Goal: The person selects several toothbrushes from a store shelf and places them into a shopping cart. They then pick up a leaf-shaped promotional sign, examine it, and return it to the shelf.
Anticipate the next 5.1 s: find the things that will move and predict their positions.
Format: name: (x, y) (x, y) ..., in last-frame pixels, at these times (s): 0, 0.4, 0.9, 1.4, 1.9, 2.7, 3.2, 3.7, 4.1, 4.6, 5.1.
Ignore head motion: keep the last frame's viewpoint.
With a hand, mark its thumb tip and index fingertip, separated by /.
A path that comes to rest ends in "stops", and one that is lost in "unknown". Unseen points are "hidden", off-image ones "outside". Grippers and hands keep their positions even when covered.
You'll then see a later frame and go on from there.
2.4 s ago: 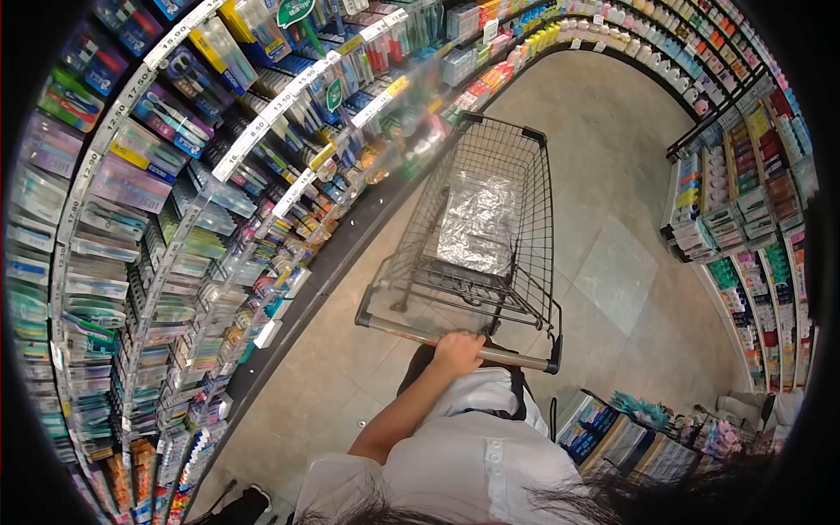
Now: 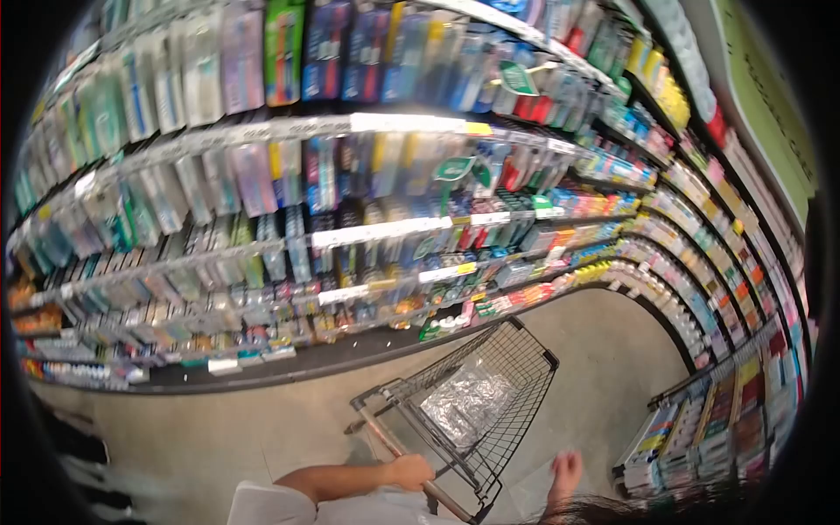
black wire shopping cart: (466, 404) (517, 379) (550, 342) (541, 322) (529, 324) (519, 341) (493, 356) (440, 362) (416, 358) (425, 358) (447, 360)
left hand: (419, 487)/(421, 479) (459, 449)/(457, 442) (497, 394)/(498, 387) (506, 363)/(504, 359) (385, 268)/(384, 268) (461, 360)/(444, 355) (442, 399)/(437, 395) (382, 419)/(384, 411) (348, 413)/(350, 401) (352, 409)/(357, 398) (364, 403)/(368, 394)
right hand: (560, 453)/(561, 459) (743, 332)/(726, 335) (617, 303)/(605, 305) (513, 348)/(507, 356) (477, 357)/(486, 365) (446, 376)/(452, 376) (427, 412)/(433, 410) (385, 425)/(391, 423) (357, 427)/(363, 426) (359, 419)/(365, 418) (369, 415)/(373, 413)

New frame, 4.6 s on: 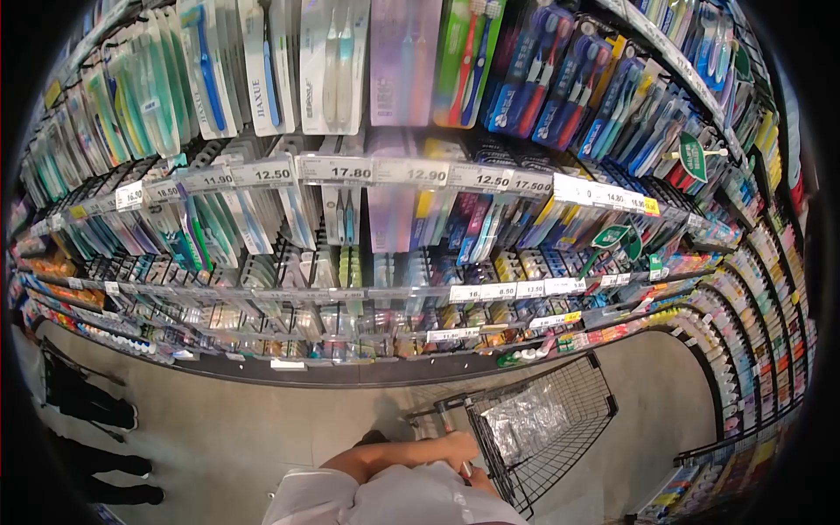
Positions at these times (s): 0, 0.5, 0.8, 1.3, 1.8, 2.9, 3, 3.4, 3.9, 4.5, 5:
black wire shopping cart: (535, 423) (553, 425) (557, 429) (550, 416) (517, 403) (606, 390) (615, 387) (640, 369) (654, 355) (676, 340) (677, 338)
left hand: (455, 466)/(461, 456) (467, 461)/(473, 452) (468, 463)/(473, 453) (461, 460)/(465, 453) (429, 423)/(432, 416) (541, 403)/(541, 399) (558, 402)/(558, 398) (596, 389)/(596, 385) (617, 376)/(616, 374) (643, 365)/(642, 362) (642, 368)/(640, 361)
right hand: (455, 471)/(459, 469) (465, 467)/(467, 465) (465, 472)/(466, 469) (476, 442)/(487, 439) (443, 436)/(446, 446) (539, 430)/(542, 434) (555, 428)/(557, 432) (596, 411)/(596, 415) (620, 398)/(620, 401) (679, 276)/(679, 273) (675, 239)/(678, 239)

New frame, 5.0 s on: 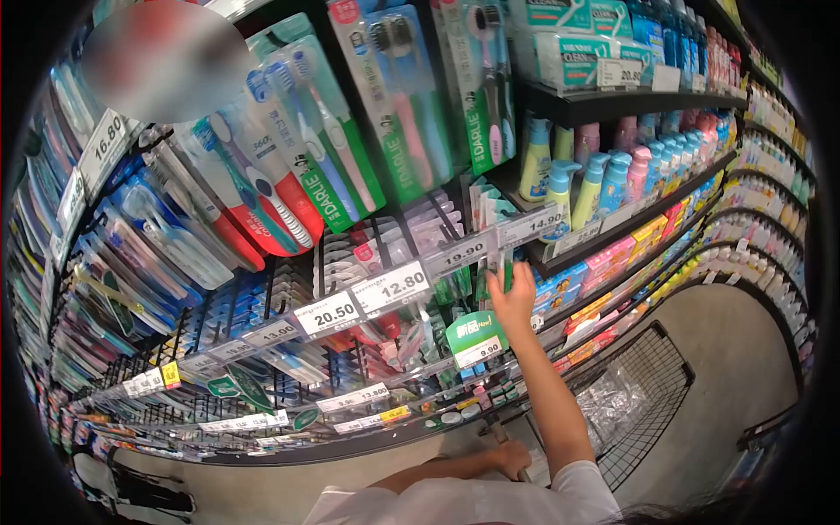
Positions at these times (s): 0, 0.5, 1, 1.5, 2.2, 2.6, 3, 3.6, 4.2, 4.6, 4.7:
black wire shopping cart: (617, 407) (609, 403) (593, 408) (596, 410) (585, 411) (581, 410) (579, 403) (540, 437) (541, 426) (556, 419) (561, 414)
slim teal-green toothbrush pack: (501, 262) (519, 271) (555, 408) (566, 461) (533, 435) stops
left hand: (515, 479)/(517, 467) (514, 479)/(514, 467) (509, 481)/(511, 470) (495, 491)/(499, 483) (484, 501)/(486, 491) (482, 500)/(485, 491) (479, 500)/(481, 493) (441, 509)/(446, 499) (454, 500)/(458, 484) (472, 488)/(469, 473) (478, 483)/(477, 468)
right hand: (492, 277)/(505, 268) (502, 295)/(504, 283) (551, 425)/(552, 414) (567, 456)/(575, 460) (544, 431)/(549, 432) (546, 447)/(547, 451) (549, 460)/(553, 461) (501, 459)/(506, 461) outside unknown

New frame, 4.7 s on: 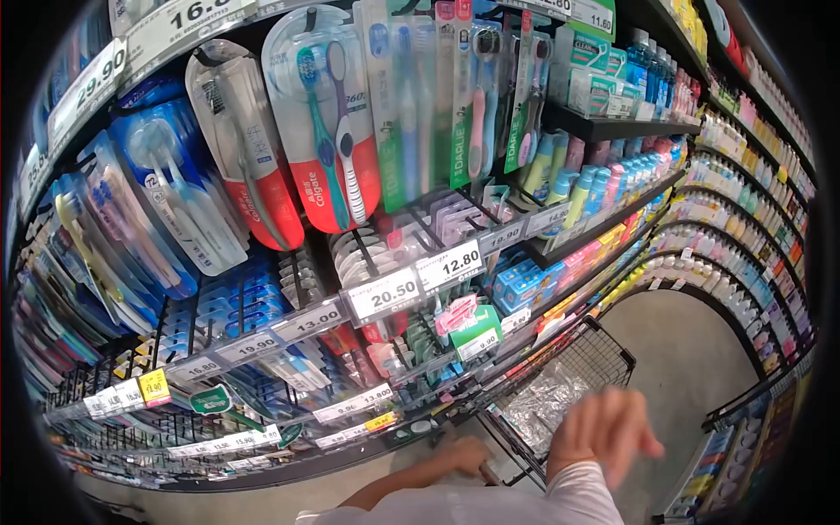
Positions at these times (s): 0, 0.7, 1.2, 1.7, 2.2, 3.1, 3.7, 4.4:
black wire shopping cart: (551, 396) (580, 373) (569, 382) (567, 392) (566, 398) (565, 391) (562, 387) (571, 386)
lilac and green toothbrush twin pack: hidden (465, 273) (486, 281) (503, 341) (565, 444) (510, 432) (508, 440) (508, 440)
left hand: (484, 474)/(479, 460) (496, 458)/(496, 450) (490, 465)/(489, 454) (485, 464)/(487, 457) (495, 467)/(494, 459) (488, 468)/(491, 460) stops
right hand: (660, 445)/(609, 473) (458, 290)/(474, 269) (476, 310)/(483, 284) (508, 361)/(513, 337) (570, 443)/(574, 435) (532, 420)/(541, 421) (534, 443)/(540, 448) (543, 450)/(545, 453)

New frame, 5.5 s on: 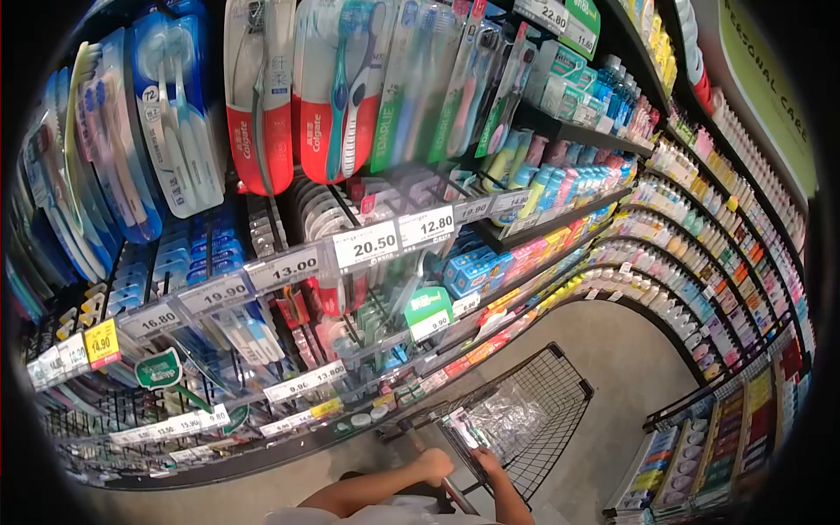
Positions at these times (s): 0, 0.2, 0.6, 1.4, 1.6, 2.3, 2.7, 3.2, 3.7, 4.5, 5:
black wire shopping cart: (512, 420) (515, 427) (508, 439) (456, 444) (439, 439) (441, 424) (443, 417) (448, 420) (459, 420) (458, 413) (451, 416)
white and green toothbrush pack with pink corner: hidden hidden hidden hidden hidden (421, 293) (428, 300) (436, 370) (485, 448) (442, 439) (427, 435)
left hand: (435, 478)/(437, 473) (440, 494)/(441, 488) (435, 507)/(436, 501) (386, 509)/(386, 504) (377, 504)/(377, 497) (376, 497)/(375, 491) (377, 497)/(375, 489) (378, 496)/(375, 490) (374, 504)/(373, 498) stops
right hand: (470, 448)/(472, 457) (473, 461)/(475, 467) (466, 473)/(471, 481) (419, 311)/(421, 310) (372, 282)/(389, 262) (389, 307)/(402, 275) (400, 323)/(410, 292) (434, 405)/(439, 385) (477, 461)/(491, 455) (456, 441)/(468, 442) (435, 476)/(439, 477)

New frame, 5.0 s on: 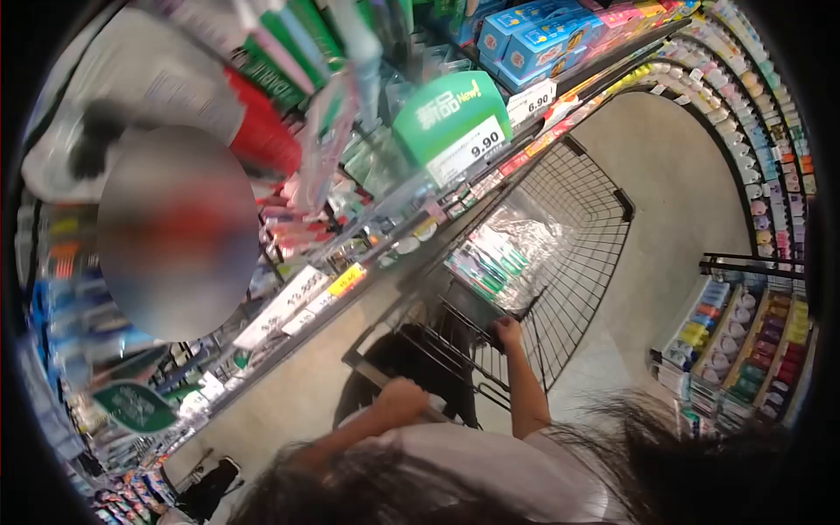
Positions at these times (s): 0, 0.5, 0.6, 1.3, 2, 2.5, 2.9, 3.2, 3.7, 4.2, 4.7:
black wire shopping cart: (512, 269) (510, 286) (514, 289) (483, 351) (463, 371) (442, 357) (449, 350) (459, 347) (468, 349) (480, 322) (484, 297)
red Colgate toothbrush pack: hidden hidden hidden hidden hidden (171, 311) (170, 454) (213, 457) (489, 386) (504, 350) (491, 271)
left hand: (419, 410)/(415, 407) (423, 425)/(422, 413) (426, 427)/(424, 413) (411, 431)/(412, 421) (379, 446)/(380, 435) (389, 435)/(390, 428) (393, 438)/(394, 431) (398, 437)/(398, 428) (403, 443)/(401, 431) (398, 445)/(391, 436) (398, 448)/(395, 443)
right hand: (495, 324)/(499, 324) (479, 331)/(486, 332) (477, 333)/(484, 334) (474, 340)/(477, 333) (423, 334)/(434, 333) (238, 210)/(280, 160) (264, 323)/(263, 273) (322, 359)/(315, 310) (495, 386)/(499, 373) (506, 352)/(511, 347) (501, 278)/(504, 280)

